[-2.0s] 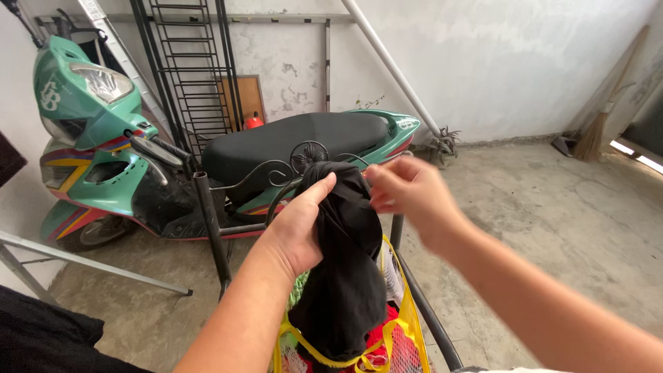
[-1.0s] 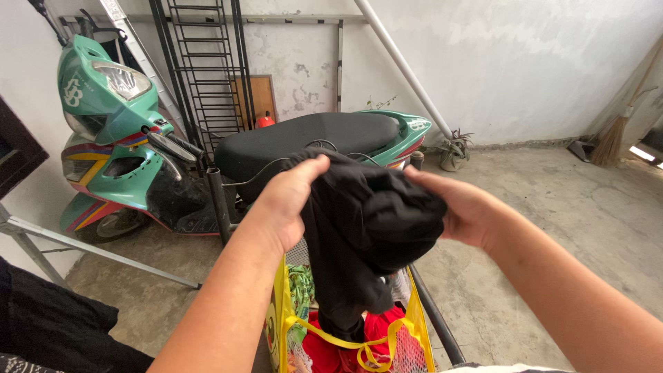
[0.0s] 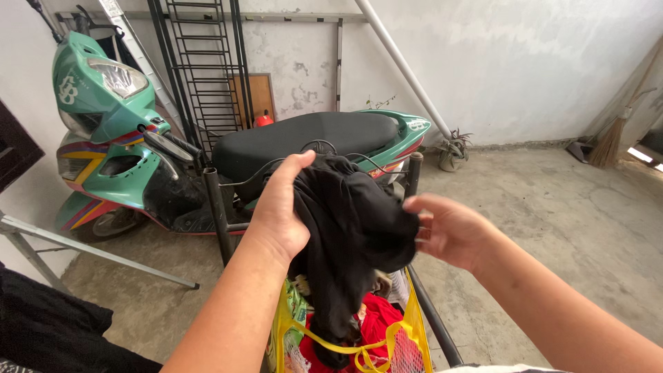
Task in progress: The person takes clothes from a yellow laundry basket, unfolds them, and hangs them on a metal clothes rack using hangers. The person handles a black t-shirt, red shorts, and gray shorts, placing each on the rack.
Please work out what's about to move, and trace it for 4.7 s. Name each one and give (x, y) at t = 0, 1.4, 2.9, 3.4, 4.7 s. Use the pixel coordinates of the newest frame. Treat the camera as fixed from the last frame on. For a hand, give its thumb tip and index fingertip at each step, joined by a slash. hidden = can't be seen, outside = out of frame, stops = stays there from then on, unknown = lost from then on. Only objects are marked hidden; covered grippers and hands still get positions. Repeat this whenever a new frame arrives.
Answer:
black printed t-shirt: (350, 238) (377, 264) (358, 241) (385, 259) (376, 231)
left hand: (310, 152)/(324, 153) (351, 175)/(343, 192) (328, 163)/(308, 174) (385, 163)/(390, 183) (365, 111)/(396, 147)
right hand: (403, 202)/(401, 208) (384, 183)/(392, 151) (429, 166)/(418, 170) (411, 142)/(392, 155) (390, 193)/(382, 210)

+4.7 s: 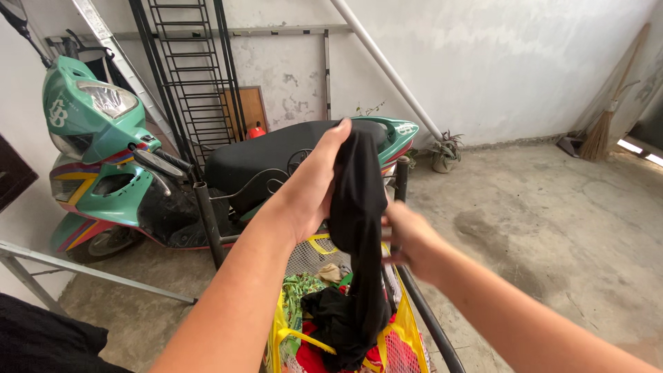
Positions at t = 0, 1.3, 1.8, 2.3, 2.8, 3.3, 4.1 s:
black printed t-shirt: (360, 238) (363, 265) (366, 289) (355, 280) (359, 243) (365, 222) (373, 272)
left hand: (343, 122)/(377, 155) (311, 139)/(306, 158) (385, 212)/(373, 188) (367, 187)/(353, 177) (326, 122)/(312, 128) (279, 125)/(287, 136) (363, 215)/(368, 213)
right hand: (377, 200)/(370, 217) (442, 217)/(428, 221) (362, 195)/(384, 199) (372, 198)/(372, 187) (434, 205)/(424, 197) (454, 141)/(444, 158) (379, 199)/(366, 150)

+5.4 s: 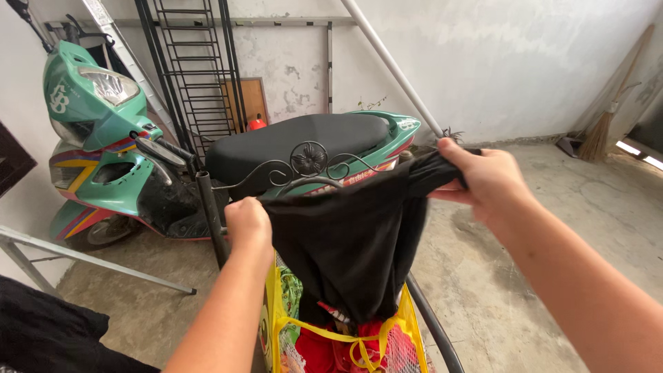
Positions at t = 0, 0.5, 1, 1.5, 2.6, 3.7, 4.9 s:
black printed t-shirt: (350, 238) (367, 243) (333, 249) (314, 227) (368, 213) (349, 232) (379, 229)
left hand: (251, 199)/(253, 205) (324, 194)/(320, 196) (227, 152)/(241, 142) (300, 114)/(295, 109) (278, 222)/(263, 215) (284, 131)/(298, 126) (352, 197)/(361, 223)
right hand: (445, 142)/(443, 160) (456, 116)/(459, 126) (466, 90)/(460, 102) (339, 262)/(347, 225) (426, 110)/(413, 103) (395, 169)/(397, 163) (417, 71)/(396, 85)

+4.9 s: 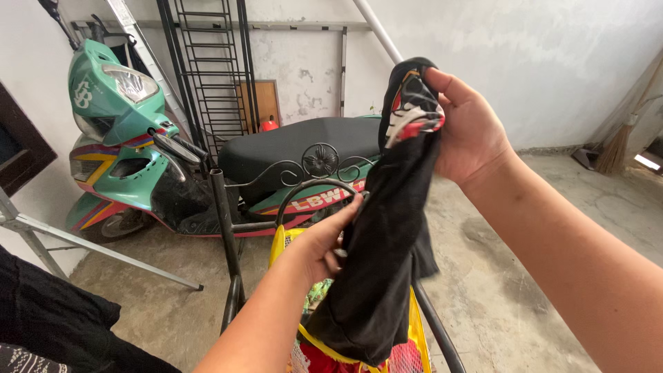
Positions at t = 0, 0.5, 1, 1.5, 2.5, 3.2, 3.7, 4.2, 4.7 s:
black printed t-shirt: (385, 228) (397, 212) (343, 225) (359, 235) (349, 256) (392, 197) (364, 213) (348, 224) (309, 225)
left hand: (359, 196)/(367, 221) (335, 162)/(354, 164) (302, 145)/(330, 151) (363, 203)/(331, 172) (345, 151)/(380, 172) (363, 214)/(350, 199) (296, 183)/(328, 170) (309, 151)/(325, 147) (308, 146)/(315, 146)
right hand: (431, 71)/(410, 84) (440, 114)/(425, 122) (388, 163)/(369, 179) (402, 129)/(384, 143) (393, 211)/(394, 161) (422, 108)/(408, 108) (421, 158)/(422, 167) (370, 211)/(369, 194) (388, 169)/(379, 177)

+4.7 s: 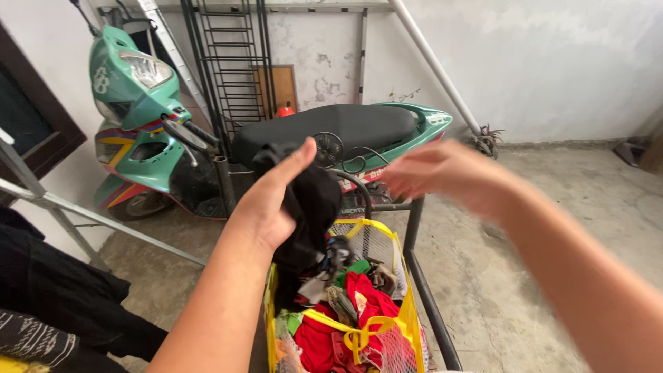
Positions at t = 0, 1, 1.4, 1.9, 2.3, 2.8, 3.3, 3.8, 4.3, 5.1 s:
black printed t-shirt: (306, 223) (377, 215) (349, 214) (378, 214) (364, 209) (343, 225) (352, 221) (359, 210) (352, 207) (318, 238)
left hand: (307, 143)/(316, 142) (350, 171)/(356, 176) (370, 177)/(358, 171) (317, 255)/(307, 225) (293, 172)/(308, 165) (302, 145)/(336, 139) (344, 161)/(342, 168) (291, 136)/(315, 139) (272, 159)/(279, 174) (300, 126)/(312, 140)
right hand: (392, 168)/(384, 175) (402, 147)/(392, 154) (412, 130)/(403, 151) (481, 77)/(458, 93) (424, 104)/(413, 120) (384, 140)/(373, 162) (383, 133)/(375, 137) (454, 79)/(441, 103) (495, 39)/(472, 58) (394, 184)/(396, 180)

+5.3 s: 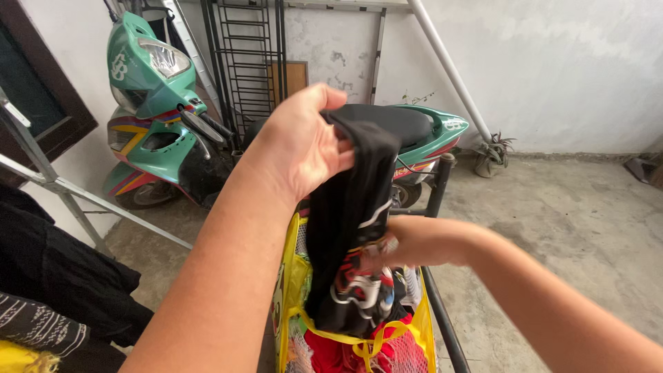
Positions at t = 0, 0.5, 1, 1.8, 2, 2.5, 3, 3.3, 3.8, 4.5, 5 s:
black printed t-shirt: (352, 223) (396, 206) (394, 229) (406, 242) (397, 249) (396, 249) (377, 219) (390, 207) (380, 208) (369, 200) (390, 246)
left hand: (339, 95)/(368, 111) (351, 168)/(369, 182) (390, 193)/(385, 188) (394, 205)/(391, 213) (376, 181)/(376, 193) (388, 187)/(393, 195) (359, 114)/(396, 144) (364, 110)/(406, 126) (318, 146)/(328, 156) (305, 136)/(300, 153) (387, 98)/(394, 115)
right hand: (360, 268)/(354, 251) (440, 117)/(415, 121) (411, 119)/(396, 127) (400, 151)/(384, 166) (408, 155)/(404, 172) (416, 166)/(437, 187) (388, 190)/(371, 201) (385, 221)/(374, 223) (474, 121)/(459, 123) (493, 131)/(492, 127) (380, 208)/(402, 152)

